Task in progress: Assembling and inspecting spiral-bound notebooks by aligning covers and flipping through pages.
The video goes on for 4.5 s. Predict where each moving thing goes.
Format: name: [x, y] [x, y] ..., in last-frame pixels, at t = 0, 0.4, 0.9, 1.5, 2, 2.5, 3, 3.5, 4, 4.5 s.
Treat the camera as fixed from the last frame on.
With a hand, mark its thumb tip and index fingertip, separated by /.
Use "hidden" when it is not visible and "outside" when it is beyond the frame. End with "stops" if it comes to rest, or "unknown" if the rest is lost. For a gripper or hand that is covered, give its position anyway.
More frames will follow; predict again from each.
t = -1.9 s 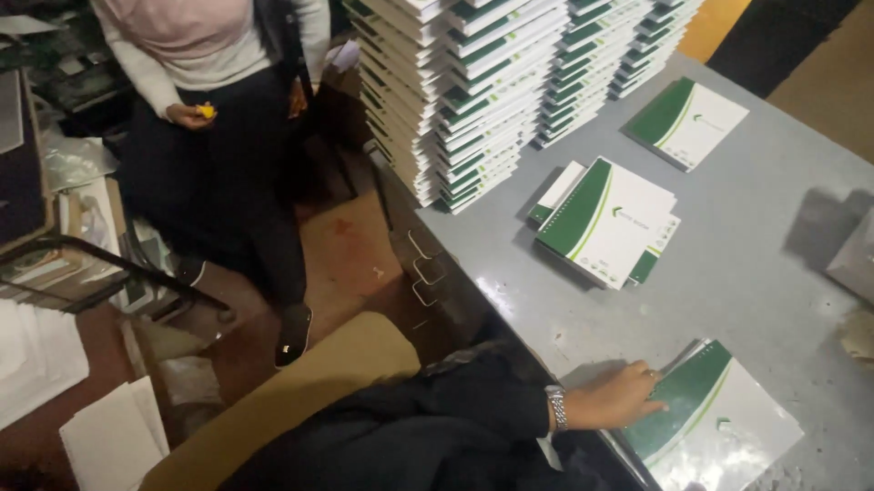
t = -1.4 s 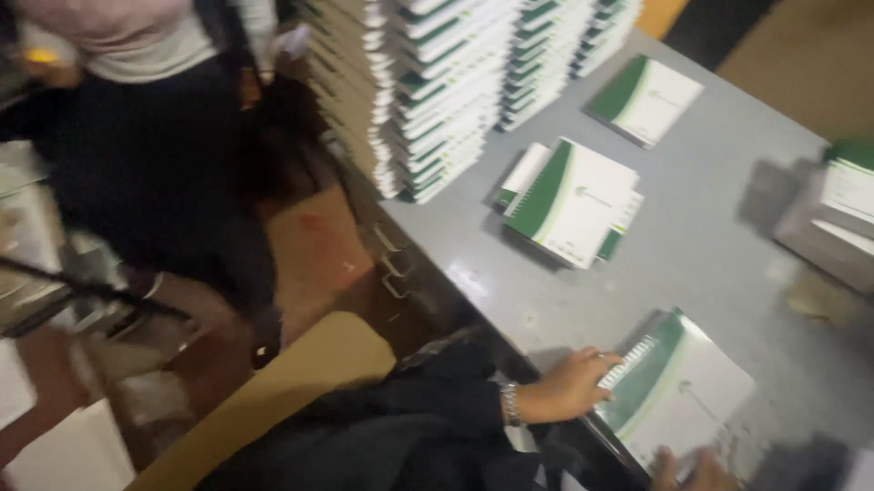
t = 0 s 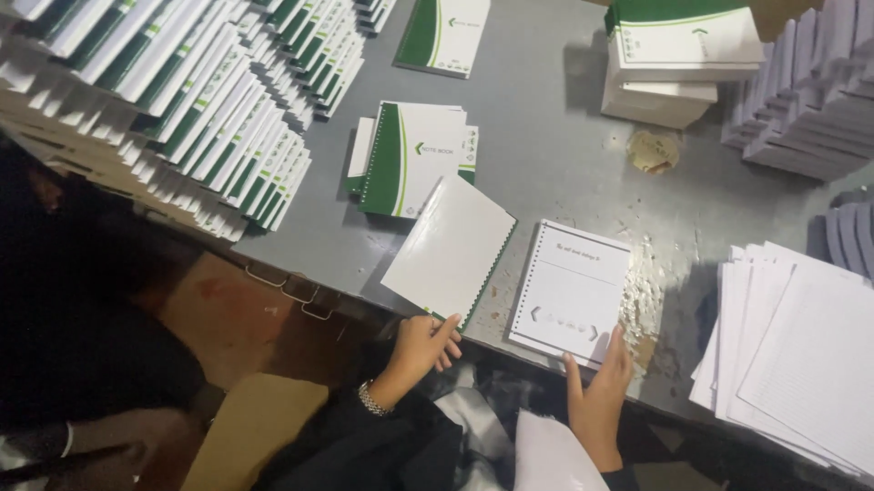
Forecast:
green and white glossy front cover: [449, 251] [453, 241] [396, 176] stops
stack of punched notebook pages: [571, 293] [571, 293] [571, 293] [573, 298] [547, 317] [542, 313] [634, 358] [695, 348] [675, 333] [525, 330]
plain white punched back cover: hidden hidden hidden hidden [594, 275] [594, 275] [551, 296] [547, 323] [525, 299] [546, 295]
left hand: [459, 317]/[459, 345] [436, 282]/[442, 305] [381, 222]/[395, 238] [518, 320]/[509, 295] [515, 337]/[503, 322] [502, 325]/[499, 307] [522, 361]/[542, 328] [538, 358]/[556, 337] [544, 357]/[530, 306] [514, 328]/[514, 308]
right hand: [568, 358]/[615, 329] [574, 356]/[619, 328] [576, 354]/[619, 329] [600, 361]/[637, 341] [587, 376]/[619, 347] [645, 389]/[583, 382] [675, 403]/[684, 374] [740, 409]/[736, 379] [695, 382]/[714, 347] [513, 399]/[509, 351]

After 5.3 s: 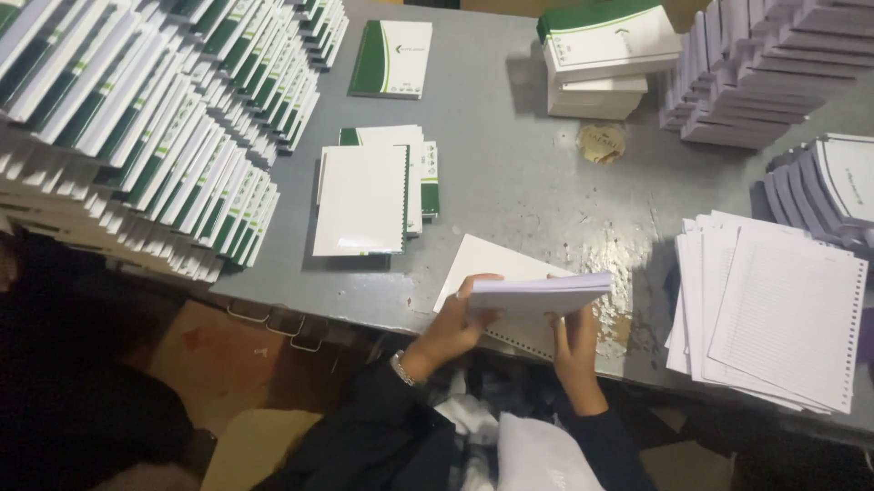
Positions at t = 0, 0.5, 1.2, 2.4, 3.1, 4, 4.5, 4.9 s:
stack of punched notebook pages: [538, 295] [537, 289] [525, 282] [529, 306] [529, 298] stops
left hand: [499, 312]/[499, 280] [505, 301]/[499, 283] [496, 296]/[482, 286] [530, 282]/[534, 281] [554, 300]/[552, 297] [539, 293]/[550, 288] [551, 299]/[550, 290] [546, 289]/[546, 272]
right hand: [563, 314]/[573, 286] [561, 312]/[571, 287] [535, 324]/[547, 311] [562, 314]/[560, 310] [546, 314]/[574, 283] stops

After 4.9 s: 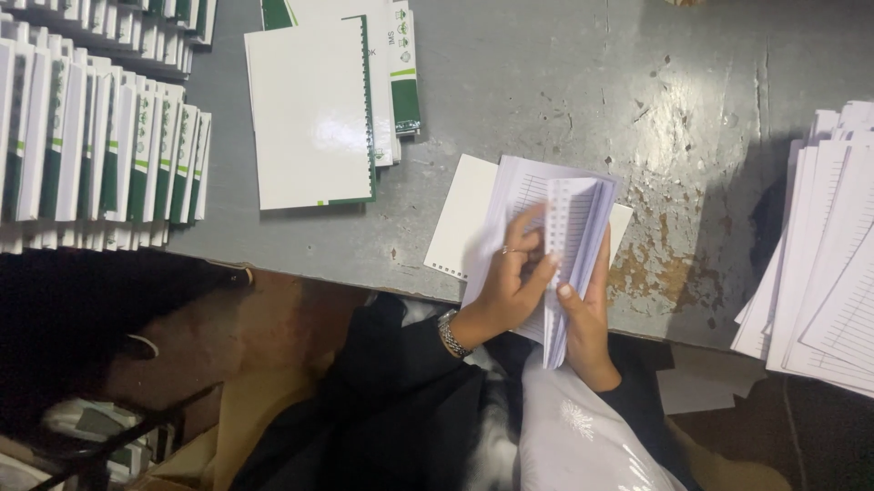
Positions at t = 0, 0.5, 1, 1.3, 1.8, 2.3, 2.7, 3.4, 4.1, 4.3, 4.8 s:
left hand: [564, 257]/[567, 228] [571, 266]/[572, 249] [553, 258]/[571, 248] [572, 267]/[570, 253] [570, 263]/[574, 254] [571, 265]/[572, 253] [570, 264]/[571, 253] [579, 280]/[574, 230] [579, 275]/[575, 238] [576, 271]/[575, 236] [579, 274]/[579, 253]
right hand: [559, 280]/[608, 228] [559, 282]/[610, 229] [559, 282]/[609, 228] [558, 282]/[611, 228] [558, 281]/[609, 227] [556, 283]/[607, 229] [555, 282]/[607, 228] [564, 293]/[609, 228] [552, 293]/[610, 228] [552, 292]/[608, 228] [545, 291]/[610, 227]

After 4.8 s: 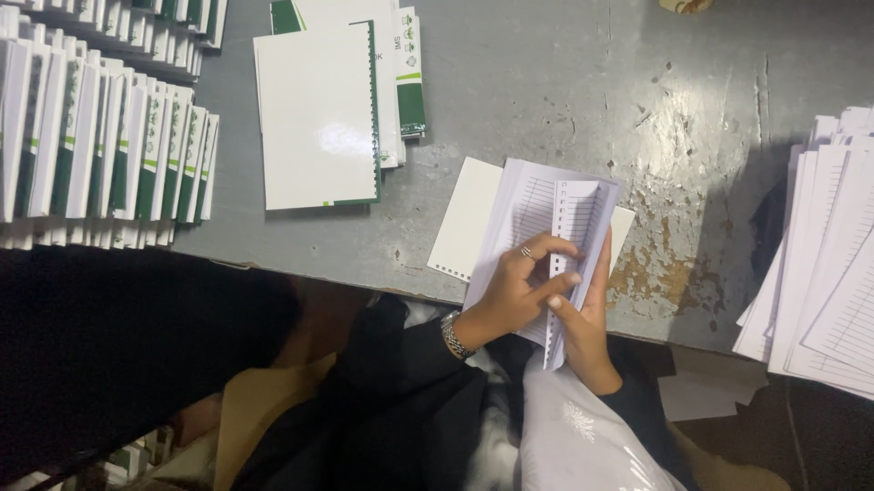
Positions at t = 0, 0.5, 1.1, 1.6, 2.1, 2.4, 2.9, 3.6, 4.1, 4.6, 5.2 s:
left hand: [582, 274]/[582, 253] [582, 273]/[579, 250] [577, 272]/[577, 247] [577, 271]/[577, 245] [579, 272]/[579, 246] [580, 273]/[579, 247] [581, 272]/[579, 245] [577, 274]/[576, 245] [578, 272]/[577, 241] [562, 268]/[552, 204] [587, 282]/[580, 253]

